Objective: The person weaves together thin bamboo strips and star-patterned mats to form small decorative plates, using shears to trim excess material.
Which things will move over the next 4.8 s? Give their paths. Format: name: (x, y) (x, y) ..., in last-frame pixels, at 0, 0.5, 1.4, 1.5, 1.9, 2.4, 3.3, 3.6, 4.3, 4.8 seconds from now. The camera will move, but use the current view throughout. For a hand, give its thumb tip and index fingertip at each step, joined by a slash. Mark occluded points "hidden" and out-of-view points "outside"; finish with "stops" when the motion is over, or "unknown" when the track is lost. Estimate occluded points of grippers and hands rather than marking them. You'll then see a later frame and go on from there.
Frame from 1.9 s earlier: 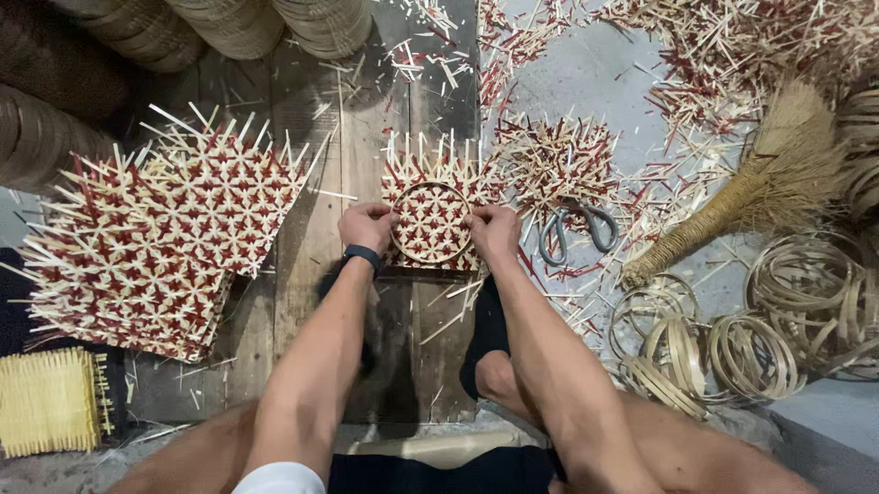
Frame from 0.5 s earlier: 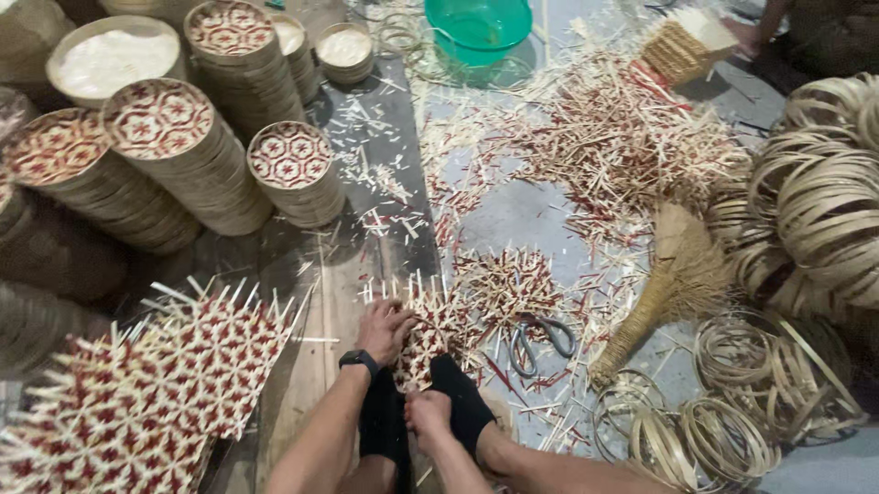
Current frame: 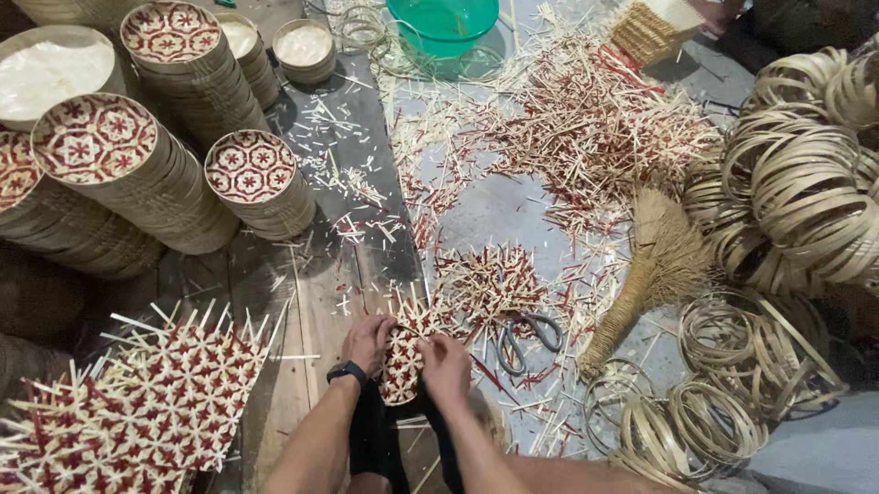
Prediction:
star-patterned woven mat for a plate: (404, 357) (392, 359) (406, 356) (411, 348) (411, 347) (402, 339) (400, 336) (393, 321) (388, 328) (396, 330)
metal shears: (522, 333) (522, 333) (522, 333) (522, 333) (518, 333) (520, 340) (557, 310) (507, 373) (465, 359) (469, 352)
round wooden mold block: hidden hidden hidden hidden (406, 371) (397, 369) (398, 366) (394, 351) (395, 356) (402, 358)
clump of red and cream mat offcuts: (490, 285) (490, 285) (490, 285) (490, 285) (490, 285) (492, 286) (576, 228) hidden hidden hidden
left hand: (388, 322)/(389, 321) (383, 320)/(376, 319) (368, 350)/(366, 344) (371, 345)/(364, 333) (409, 398)/(415, 385) (415, 382)/(396, 348) (418, 385)/(391, 345) (418, 367)/(390, 336) (421, 365)/(392, 341) (421, 376)/(404, 338)
right hand: (422, 345)/(432, 345) (407, 329)/(418, 341) (402, 298)/(410, 287) (446, 288)/(451, 278) (546, 347)/(550, 338) (528, 364)/(535, 343) (546, 312)/(561, 317) (507, 394)/(526, 377) (470, 372)/(487, 356) (471, 358)/(485, 338)

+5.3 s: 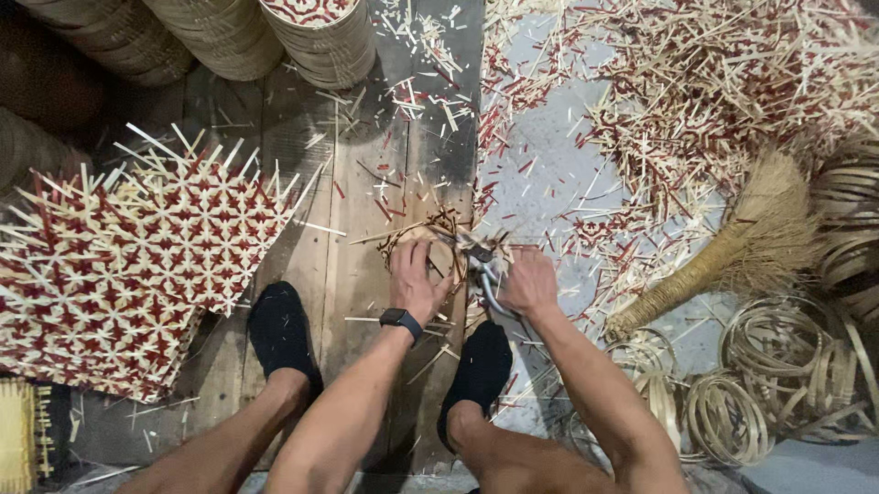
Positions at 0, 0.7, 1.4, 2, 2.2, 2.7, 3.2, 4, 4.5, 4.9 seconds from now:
star-patterned woven mat for a plate: (434, 236) (436, 249) (441, 263) (435, 258) (432, 258) (432, 260) (434, 264) (430, 275) (434, 283) (437, 282)
thin bamboo ring: (427, 262) (430, 267) (435, 274) (429, 267) (429, 268) (429, 268) (431, 270) (430, 276) (434, 285) (437, 283)
metal shears: (481, 263) (493, 272) (489, 267) (493, 265) (497, 269) (501, 274) (516, 269) (557, 254) stops
round wooden mold block: (429, 261) (433, 268) (438, 274) (431, 269) (431, 266) (433, 268) (436, 270) (432, 273) (437, 288) (438, 282)
left hand: (448, 278)/(426, 240) (442, 294)/(441, 251) (445, 291)/(437, 243) (442, 286)/(448, 253) (449, 282)/(415, 248) (453, 284)/(421, 247) (437, 294)/(435, 248) (417, 246)/(404, 238) (431, 250)/(425, 244) (405, 253)/(401, 251)
right hand: (496, 281)/(515, 251) (521, 290)/(530, 274) (508, 284)/(525, 266) (514, 277)/(525, 265) (513, 283)/(532, 270) (514, 285)/(530, 269) (522, 283)/(539, 272) (545, 280)/(581, 271) (464, 273)/(471, 277) (470, 281)/(473, 279)

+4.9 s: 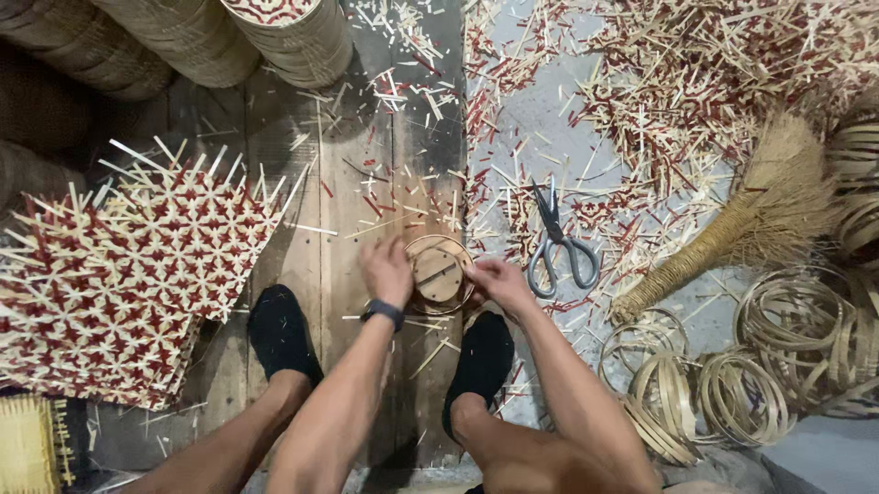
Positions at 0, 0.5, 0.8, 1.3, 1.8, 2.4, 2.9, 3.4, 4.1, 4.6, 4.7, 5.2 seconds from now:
star-patterned woven mat for a plate: (437, 273) (437, 273) (435, 272) (439, 264) (447, 298) (431, 265) (417, 277) (410, 274) (367, 269) (395, 264) (401, 268) (424, 276)
thin bamboo ring: (437, 274) (437, 273) (435, 272) (439, 264) (447, 298) (431, 265) (417, 277) (410, 274) (367, 269) (395, 264) (401, 268) (424, 276)
round wooden mold block: (438, 273) (438, 277) (437, 271) (442, 279) (433, 301) (432, 295) (420, 297) (405, 298) (414, 289) (431, 302) (436, 307) (436, 307)
left hand: (403, 246)/(399, 244) (405, 273)/(394, 268) (410, 286)/(416, 281) (416, 282)/(413, 266) (442, 290)/(435, 249) (415, 263)/(412, 232) (399, 265)/(400, 253) (385, 253)/(388, 253) (320, 242)/(331, 245) (350, 249)/(353, 243) (362, 254)/(358, 247) (380, 274)/(377, 268)
right hand: (470, 270)/(473, 268) (471, 278)/(471, 285) (464, 287)/(464, 291) (472, 275)/(482, 271) (459, 275)/(441, 270) (462, 263)/(454, 264) (410, 306)/(435, 274) (395, 297)/(427, 264) (437, 307)/(454, 263) (463, 295)/(464, 278) (473, 280)/(480, 263) (479, 257)/(474, 263)

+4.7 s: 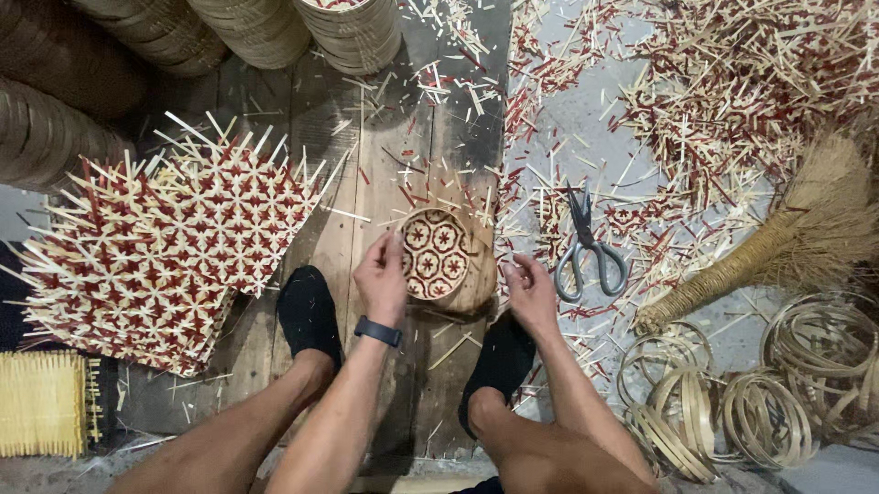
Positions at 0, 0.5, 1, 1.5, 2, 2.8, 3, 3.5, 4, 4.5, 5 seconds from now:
star-patterned woven mat for a plate: (433, 254) (453, 265) (457, 265) (463, 265) (458, 263) (466, 235) (474, 240) (471, 248) (432, 152) outside outside
thin bamboo ring: (433, 254) (453, 265) (457, 265) (463, 265) (458, 263) (466, 235) (474, 240) (471, 248) (432, 152) outside outside
metal shears: (585, 246) (585, 246) (585, 258) (540, 296) (565, 278) (571, 256) stops
left hand: (396, 236)/(392, 231) (411, 259)/(408, 253) (420, 266)/(414, 263) (430, 271)/(424, 272) (421, 276)/(416, 276) (452, 280)/(454, 266) (450, 271)/(456, 260) (443, 261)/(452, 255) (430, 208)/(438, 195) (331, 0)/outside (332, 3)/outside
right hand: (501, 273)/(509, 257) (509, 251)/(503, 257) (576, 293)/(594, 280) (535, 316)/(558, 307) (546, 298)/(574, 301) (488, 314)/(502, 287) (475, 299)/(492, 268) (479, 296)/(482, 290) (534, 276)/(534, 268) (485, 327)/(491, 319) (488, 326)/(490, 319)

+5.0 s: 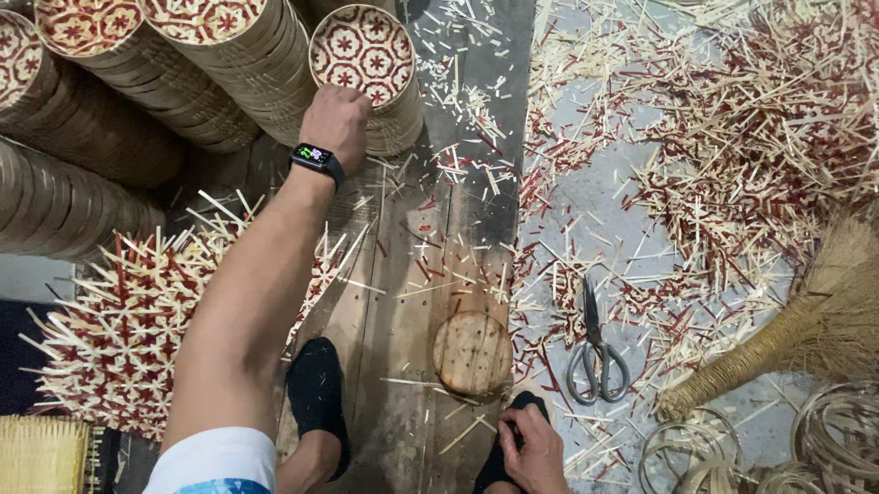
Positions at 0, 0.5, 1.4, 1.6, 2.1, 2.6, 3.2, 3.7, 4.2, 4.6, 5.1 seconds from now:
star-patterned woven mat: (295, 288) (263, 293) (215, 253) (215, 253) (215, 253) (252, 268) (335, 269) (423, 310) (344, 233) stops
star-patterned woven mat: hidden hidden hidden hidden hidden hidden (368, 278) (460, 349) (539, 307) (460, 341) (462, 344)
left hand: (356, 115)/(366, 104) (333, 311)/(278, 253) (317, 72)/(308, 67) (313, 72)/(309, 72) (311, 65)/(318, 97) (313, 285)/(271, 247) (363, 307)/(361, 314) (402, 362)/(384, 341) (347, 288)/(348, 289) (417, 337)/(408, 325) (409, 345)/(383, 347)
right hand: (503, 426)/(506, 418) (503, 421)/(508, 416) (396, 29)/(409, 1) (406, 43)/(404, 26) (404, 41)/(413, 25) (575, 392)/(576, 380) (490, 341)/(484, 349) (495, 352)/(494, 349) (566, 350)/(566, 326) (502, 350)/(505, 338) (499, 348)/(502, 333)

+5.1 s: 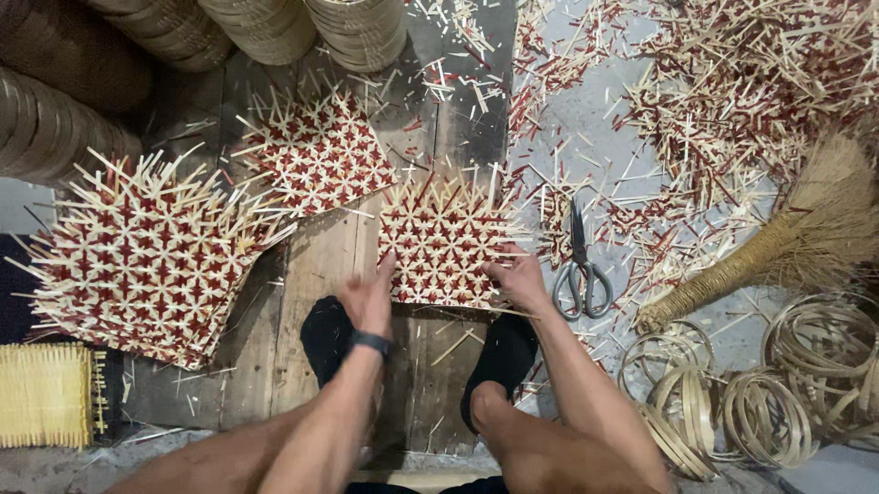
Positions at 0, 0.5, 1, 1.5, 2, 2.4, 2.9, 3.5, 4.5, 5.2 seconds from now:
star-patterned woven mat: (445, 248) (445, 255) (458, 262) (457, 248) stops
bunch of bamboo rings: (762, 419) (762, 419) (762, 419) (756, 396) (683, 291) (683, 276) stops
thin bamboo ring: hidden hidden hidden hidden hidden (630, 351) (550, 329) (494, 289) (457, 238) (446, 248)
left hand: (395, 262)/(371, 267) (431, 303)/(432, 295) (431, 301)/(435, 298) (449, 321)/(444, 327) (447, 344)/(444, 347) (529, 302)/(523, 283) (520, 253)/(537, 255) (446, 189)/(464, 223) (418, 196)/(410, 203) (409, 243)/(399, 233)
right hand: (483, 265)/(486, 252) (484, 270)/(487, 256) (665, 313)/(690, 310) (736, 385)/(754, 382) (668, 308)/(673, 309) (635, 323)/(638, 318) (559, 273)/(569, 256) (481, 228)/(488, 208) (498, 223)/(501, 225) (484, 239)/(490, 236)

